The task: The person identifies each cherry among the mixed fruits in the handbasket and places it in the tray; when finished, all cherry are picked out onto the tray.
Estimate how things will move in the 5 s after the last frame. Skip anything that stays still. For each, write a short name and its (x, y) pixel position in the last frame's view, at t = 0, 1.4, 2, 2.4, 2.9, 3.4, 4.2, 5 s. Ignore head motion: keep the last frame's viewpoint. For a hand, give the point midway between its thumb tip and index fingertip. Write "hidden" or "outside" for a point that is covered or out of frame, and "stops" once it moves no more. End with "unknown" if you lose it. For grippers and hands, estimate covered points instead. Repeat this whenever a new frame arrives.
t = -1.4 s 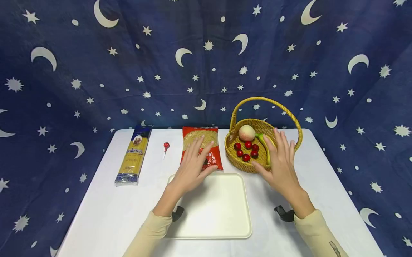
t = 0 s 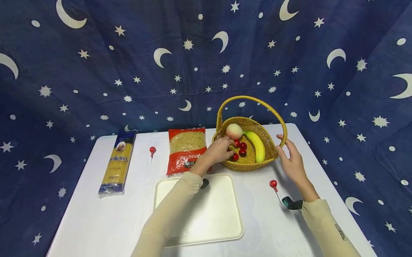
red cherry: hidden hidden (231, 143) (223, 144) (199, 150) (177, 162) (170, 187) (169, 189)
left hand: (237, 150) (234, 155) (239, 145) (229, 145) (205, 150) (183, 162) (177, 187) (188, 177)

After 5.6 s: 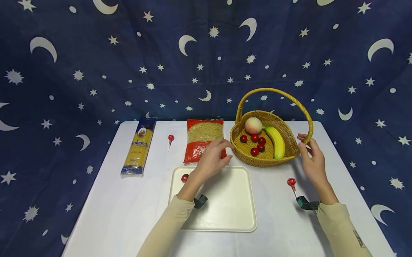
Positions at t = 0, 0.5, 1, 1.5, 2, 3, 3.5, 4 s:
red cherry: (254, 151) (254, 151) hidden hidden hidden (226, 145) (206, 157) (204, 166)
left hand: (234, 153) (257, 146) (265, 149) (259, 155) (262, 147) (233, 145) (213, 158) (209, 167)

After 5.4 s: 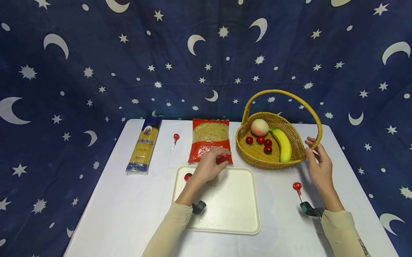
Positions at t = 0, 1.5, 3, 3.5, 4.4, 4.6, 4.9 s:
dark red cherry: (268, 150) hidden hidden (272, 143) (254, 143) (250, 148) (240, 154)
left hand: (231, 159) (281, 147) (272, 154) (278, 144) (262, 144) (255, 148) (247, 155)

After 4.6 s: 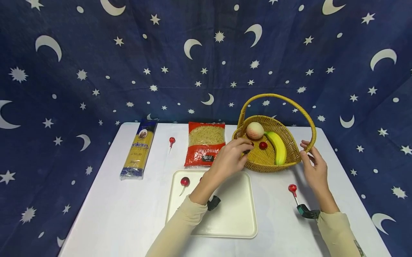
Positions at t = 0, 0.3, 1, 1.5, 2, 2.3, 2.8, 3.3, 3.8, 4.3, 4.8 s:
dark red cherry: (247, 151) (237, 157) hidden hidden hidden (231, 183) stops
left hand: (252, 151) (244, 158) (236, 182) (238, 188) (242, 179) (242, 165) (256, 145) (259, 145) (256, 148) (256, 151) (257, 143)

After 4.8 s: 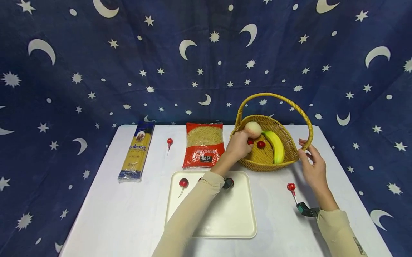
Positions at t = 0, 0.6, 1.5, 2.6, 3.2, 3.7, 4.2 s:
red cherry: (250, 141) (235, 144) (192, 179) hidden hidden (184, 204) (184, 204)
left hand: (254, 142) (239, 142) (198, 180) (192, 205) (218, 181) (244, 151) (255, 139)

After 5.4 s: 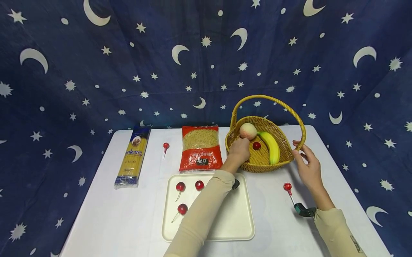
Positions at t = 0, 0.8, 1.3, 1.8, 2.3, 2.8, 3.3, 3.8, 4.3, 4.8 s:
red cherry: hidden (252, 144) (244, 147) (228, 153) (213, 160) (204, 168) (199, 177) (198, 185) (199, 192) (202, 198)
left hand: (249, 151) (259, 144) (251, 147) (235, 154) (219, 161) (211, 168) (204, 177) (203, 185) (206, 193) (208, 198)

